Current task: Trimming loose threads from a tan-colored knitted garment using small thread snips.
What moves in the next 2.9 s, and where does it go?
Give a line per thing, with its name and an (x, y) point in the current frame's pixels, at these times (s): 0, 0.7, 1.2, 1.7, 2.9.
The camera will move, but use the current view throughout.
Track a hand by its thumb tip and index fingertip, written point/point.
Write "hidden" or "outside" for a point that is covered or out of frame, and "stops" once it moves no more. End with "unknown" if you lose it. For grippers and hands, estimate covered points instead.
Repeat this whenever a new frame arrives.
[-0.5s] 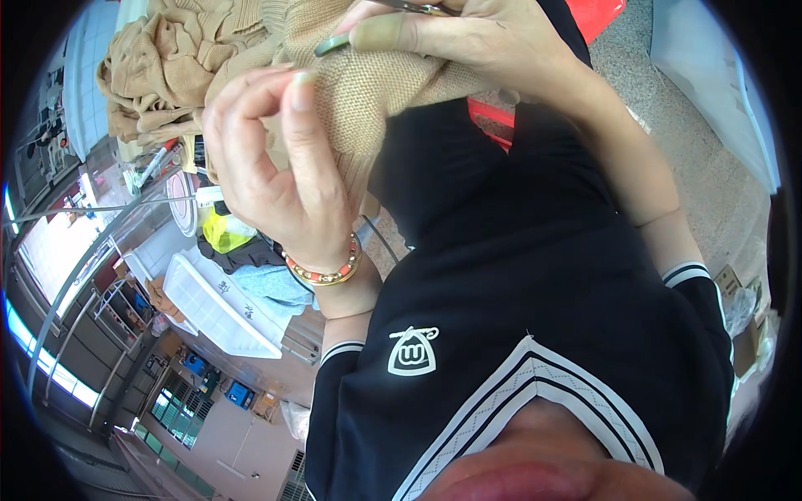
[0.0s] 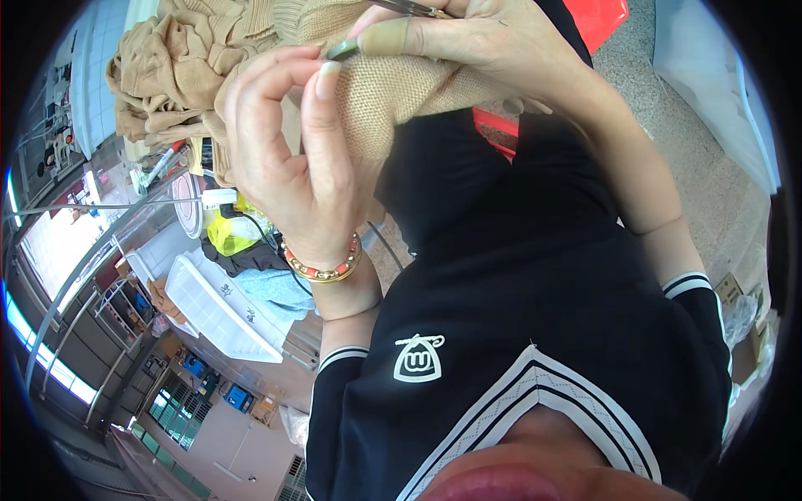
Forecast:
tan knitted garment: (382, 90) (385, 89) (372, 83) (373, 77) (367, 72)
small metal thread snips: (411, 9) (417, 6) (437, 7) (445, 16) (433, 14)
left hand: (325, 65)/(318, 65) (340, 65)/(308, 47) (324, 51)/(335, 17) (337, 43)/(339, 24) (321, 30)/(337, 13)
right hand: (367, 43)/(358, 42) (366, 28)/(360, 38) (396, 35)/(375, 25) (392, 49)/(358, 0) (412, 25)/outside

